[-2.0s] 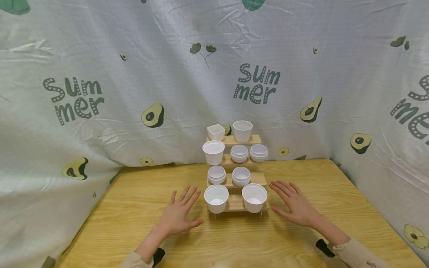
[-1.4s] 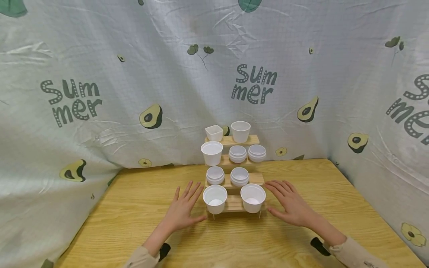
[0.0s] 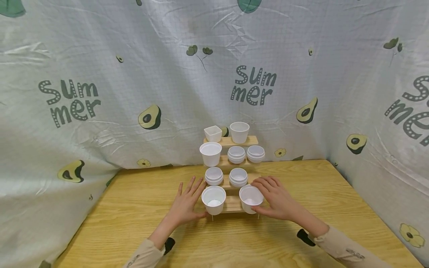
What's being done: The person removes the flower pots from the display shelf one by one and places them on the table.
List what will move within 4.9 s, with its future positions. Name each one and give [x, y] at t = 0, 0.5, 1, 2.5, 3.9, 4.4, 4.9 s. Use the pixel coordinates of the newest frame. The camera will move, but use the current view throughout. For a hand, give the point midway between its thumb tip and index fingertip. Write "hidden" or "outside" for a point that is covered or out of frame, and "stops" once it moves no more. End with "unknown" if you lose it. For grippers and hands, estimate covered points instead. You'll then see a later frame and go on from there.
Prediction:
white round plastic flower pot: [251, 199] [251, 199] [251, 199] [251, 199] [261, 199] [266, 198] [272, 196]
right hand: [248, 196] [246, 197] [244, 196] [243, 196] [250, 196] [255, 197] [261, 195]

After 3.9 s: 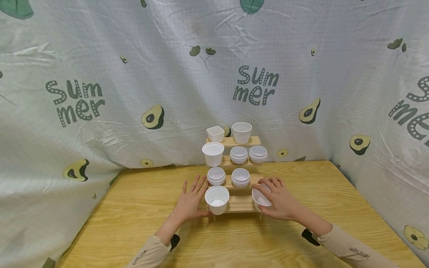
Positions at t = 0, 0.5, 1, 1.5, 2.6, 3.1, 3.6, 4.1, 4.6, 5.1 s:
white round plastic flower pot: [263, 199] [268, 198] [274, 197] [279, 193] [285, 185] [283, 180] stops
right hand: [252, 196] [257, 197] [263, 195] [268, 192] [275, 182] [274, 177] stops

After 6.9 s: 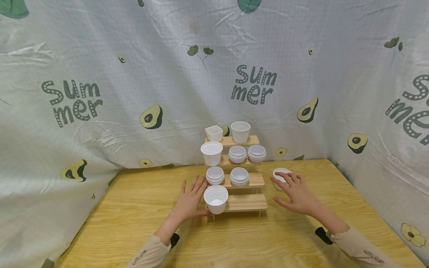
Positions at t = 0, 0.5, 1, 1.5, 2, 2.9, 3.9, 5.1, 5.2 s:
right hand: [268, 188] [261, 192] [250, 195] [242, 195] [234, 196] [214, 201] [208, 202] stops

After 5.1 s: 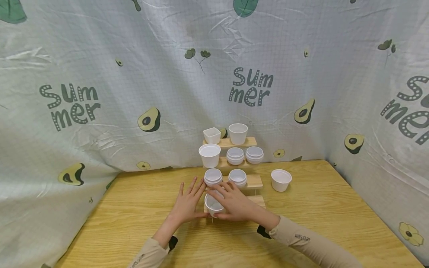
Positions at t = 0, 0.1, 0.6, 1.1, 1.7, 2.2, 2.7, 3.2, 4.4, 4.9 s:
white round plastic flower pot: [215, 203] [217, 203] [219, 203] [222, 204] [227, 207] [234, 210] [242, 212] [253, 213] [277, 200] [283, 195]
right hand: [207, 203] [208, 203] [210, 203] [212, 206] [218, 209] [224, 212] [232, 213] [243, 214] [265, 199] [272, 194]

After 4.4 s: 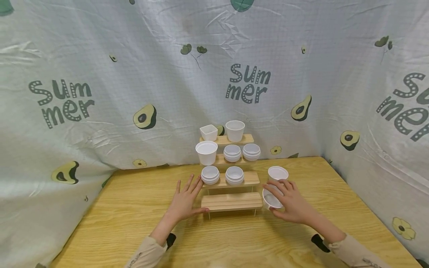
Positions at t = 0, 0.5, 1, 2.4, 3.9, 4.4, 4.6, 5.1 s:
white round plastic flower pot: [273, 197] [280, 192] [287, 189] [301, 175] [297, 174] stops
right hand: [262, 196] [269, 191] [276, 188] [292, 175] stops

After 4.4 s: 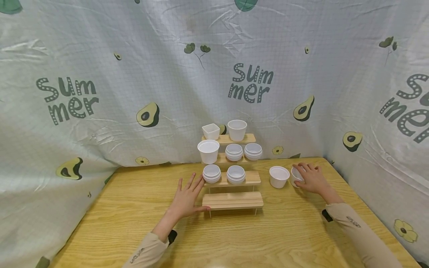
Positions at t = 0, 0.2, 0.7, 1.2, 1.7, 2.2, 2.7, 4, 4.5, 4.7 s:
right hand: [291, 174] [291, 174] [290, 174] [291, 174] [288, 173] [280, 176] [271, 179] [244, 180] [235, 179] [232, 177]

